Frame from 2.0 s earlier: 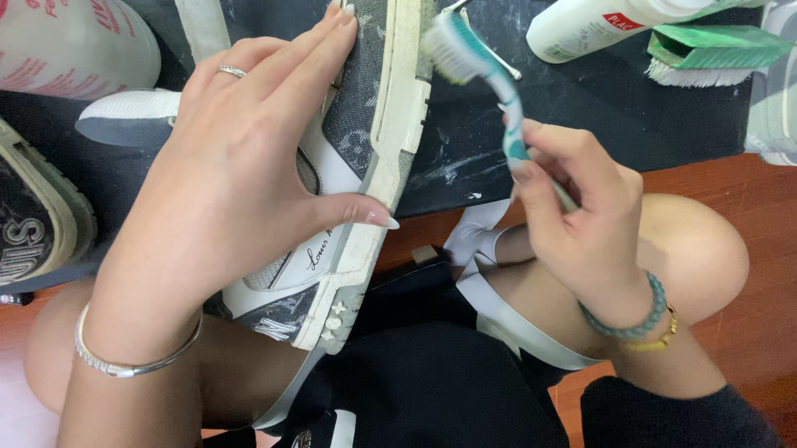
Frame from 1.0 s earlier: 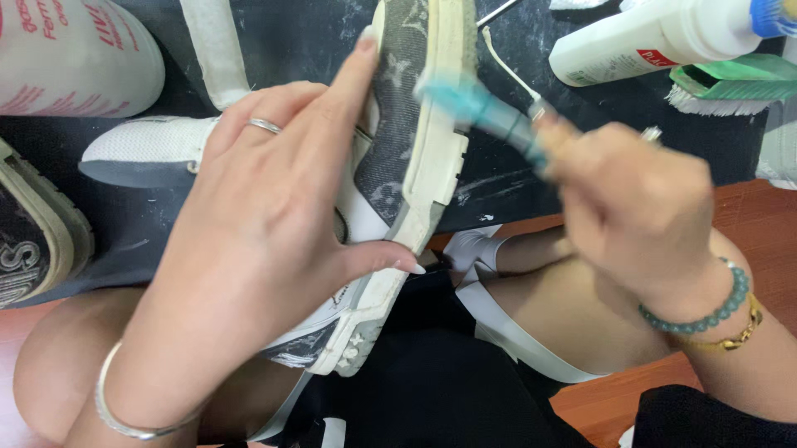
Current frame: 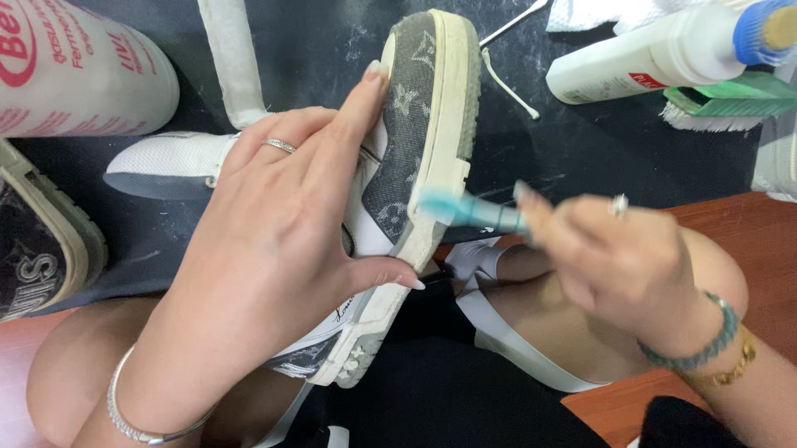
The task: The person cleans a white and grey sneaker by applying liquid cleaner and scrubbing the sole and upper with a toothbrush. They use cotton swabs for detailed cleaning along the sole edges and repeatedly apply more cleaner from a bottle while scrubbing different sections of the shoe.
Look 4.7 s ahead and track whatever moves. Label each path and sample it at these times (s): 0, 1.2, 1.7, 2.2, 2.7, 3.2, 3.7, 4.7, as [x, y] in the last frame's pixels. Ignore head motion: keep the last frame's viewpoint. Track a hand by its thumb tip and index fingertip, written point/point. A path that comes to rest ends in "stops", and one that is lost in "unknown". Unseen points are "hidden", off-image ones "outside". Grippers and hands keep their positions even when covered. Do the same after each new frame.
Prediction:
white and grey sneaker: [374, 199] [339, 209] [343, 218] [320, 233] [323, 225] [338, 215] [351, 222] [350, 203]
teal and white toothbrush: [504, 218] [543, 147] [528, 143] stops
white shoe whitener bottle: hidden hidden hidden hidden outside [716, 128] [746, 78] [636, 218]
left hand: [412, 294]/[371, 69] [291, 278]/[293, 204] [296, 298]/[252, 278] [283, 302]/[262, 284] [285, 298]/[259, 282] [305, 300]/[263, 284] [321, 314]/[279, 304] [329, 312]/[288, 298]
right hand: [549, 219]/[521, 189] [573, 185]/[567, 145] outside outside outside [704, 218]/[778, 130] outside outside/[668, 137]

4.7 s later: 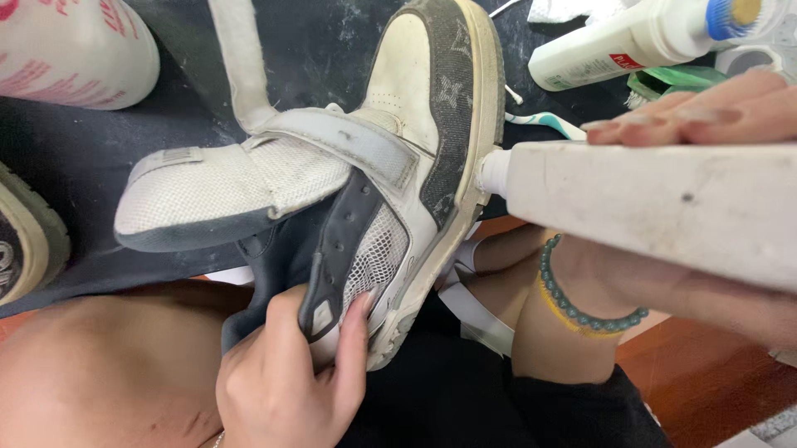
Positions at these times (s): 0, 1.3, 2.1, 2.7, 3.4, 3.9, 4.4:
white and grey sneaker: [380, 193] [379, 205] [377, 200] [373, 204] [370, 201] [376, 205] [374, 208]
white shoe whitener bottle: [654, 199] [651, 59] [652, 220] [668, 76] [655, 141] [661, 285] [649, 326]
left hand: [364, 303]/[324, 293] [355, 298]/[308, 295] [358, 297]/[309, 283] [348, 293]/[304, 286] [354, 294]/[312, 288] stops
right hand: [792, 301]/[685, 129] [794, 124]/[751, 15] [702, 217]/[691, 97] [657, 135]/[656, 1] [625, 199]/[655, 70] [682, 323]/[722, 207] [593, 296]/[664, 186]

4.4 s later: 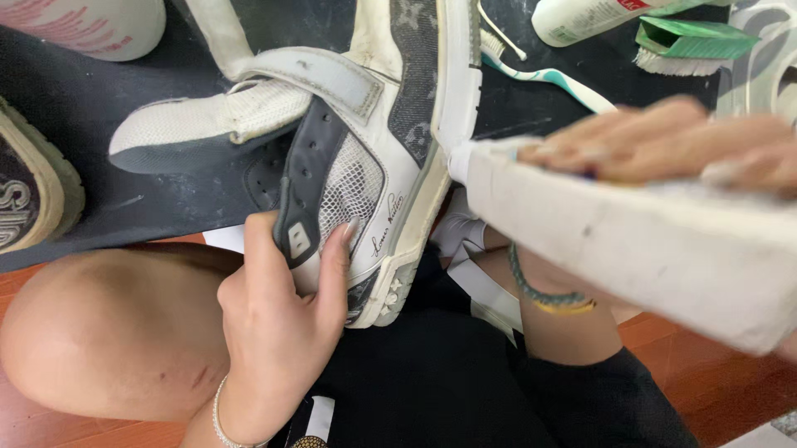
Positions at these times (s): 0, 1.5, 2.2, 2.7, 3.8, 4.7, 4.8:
white and grey sneaker: [364, 149] [358, 168] [370, 192] [370, 190] [366, 197] [357, 192] [350, 197]
white shoe whitener bottle: [629, 236] [551, 310] [584, 281] [543, 344] [518, 382] [522, 157] [537, 116]
left hand: [345, 231]/[305, 227] [344, 214]/[297, 208] [349, 218]/[291, 204] [348, 209]/[292, 191] [339, 206]/[300, 197] [334, 213]/[286, 205] [331, 215]/[291, 211]
right hand: [574, 217]/[635, 89] [607, 382]/[669, 210] [499, 231]/[579, 178] [494, 281]/[559, 235] [506, 295]/[549, 235] [540, 111]/[483, 128] [539, 82]/[488, 96]

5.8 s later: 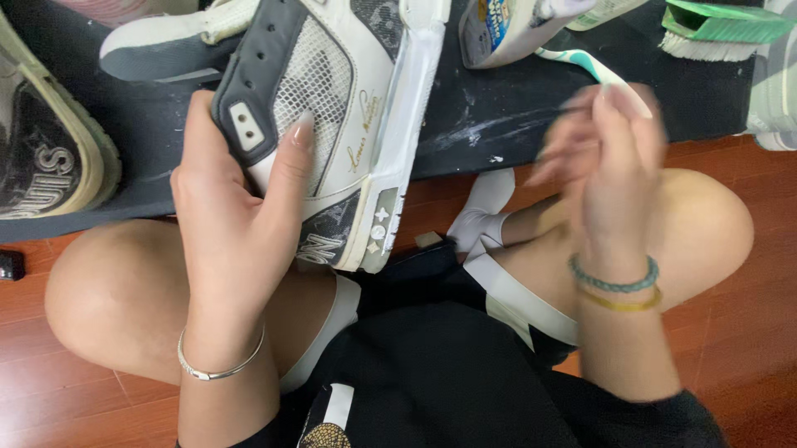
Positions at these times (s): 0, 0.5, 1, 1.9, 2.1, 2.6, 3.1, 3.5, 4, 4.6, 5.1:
white and grey sneaker: [330, 100] [337, 105] [349, 109] [357, 114] [342, 108] [327, 110] [325, 113] [331, 111] [346, 120] [343, 122] [327, 120]
teal and white toothbrush: [583, 60] [599, 106] [485, 163] [486, 158] [479, 145] [452, 194] [459, 196] [476, 155] [504, 141] [497, 154] [433, 242]
left hand: [307, 118]/[271, 110] [289, 129]/[291, 99] [316, 144]/[323, 158] [329, 151]/[333, 156] [308, 129]/[309, 128] [278, 107]/[279, 94] [274, 107]/[266, 76] [275, 121]/[265, 88] [283, 137]/[270, 136] [288, 132]/[276, 135] [269, 122]/[262, 100]
right hand: [601, 98]/[572, 102] [630, 144]/[639, 143] [495, 210]/[495, 207] [500, 196]/[501, 167] [501, 183]/[500, 157] [479, 218]/[476, 197] [485, 210]/[480, 193] [503, 172]/[501, 157] [527, 162]/[528, 147] [517, 179]/[516, 165] [456, 253]/[453, 235]

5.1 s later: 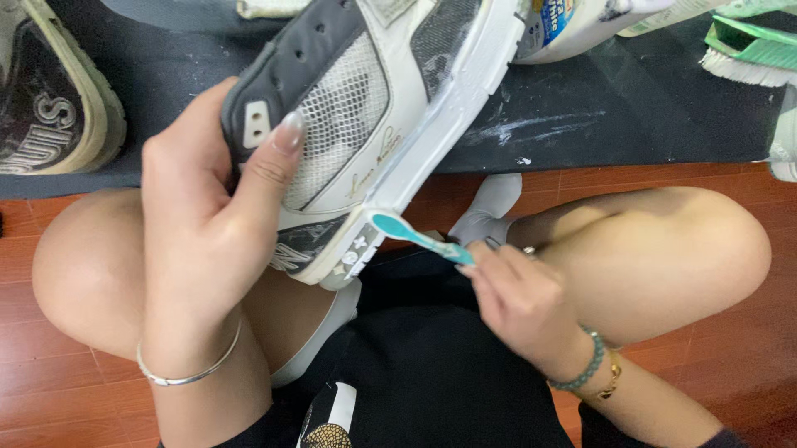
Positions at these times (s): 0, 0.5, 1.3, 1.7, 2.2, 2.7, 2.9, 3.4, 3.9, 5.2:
white and grey sneaker: [361, 118] [350, 111] [364, 101] [371, 102] [380, 110] [387, 103] [387, 107] [383, 108] [372, 114] [372, 119]
teal and white toothbrush: [448, 251] [470, 230] [479, 255] [490, 238] [486, 250] [497, 260] [499, 203] [506, 194] [500, 206] [486, 292]
left hand: [298, 116]/[290, 89] [294, 109]/[289, 103] [336, 145]/[315, 112] [343, 142]/[325, 109] [346, 142]/[328, 108] [357, 146]/[330, 103] [359, 148]/[332, 105] [350, 149]/[313, 101] [339, 139]/[314, 101] [347, 140]/[325, 100]
right hand: [471, 265]/[470, 246] [493, 248]/[491, 232] [484, 297]/[492, 270] [492, 283]/[502, 262] [487, 287]/[493, 260] [495, 285]/[507, 261] [497, 241]/[504, 224] [516, 230]/[519, 214] [526, 233]/[530, 212] [486, 305]/[487, 291]

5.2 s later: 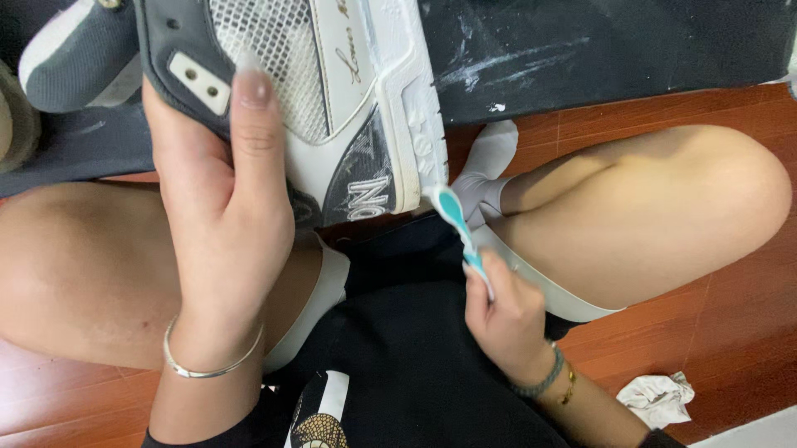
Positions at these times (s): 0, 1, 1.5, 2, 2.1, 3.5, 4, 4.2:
white and grey sneaker: [293, 62] [313, 66] [307, 61] [307, 36] [295, 27] [297, 26] outside outside
teal and white toothbrush: [471, 251] [461, 211] [459, 231] [465, 251] [524, 218] outside stops
left hand: [262, 90]/[234, 44] [354, 143]/[332, 152] [345, 141]/[327, 150] [340, 140]/[323, 162] [333, 145]/[318, 165] [280, 179]/[227, 195] [217, 143]/[187, 142] [215, 151]/[185, 150]
right hand: [473, 265]/[473, 251] [468, 232]/[466, 210] [461, 238]/[459, 227] [472, 262]/[476, 249] [520, 234]/[515, 224] outside unknown

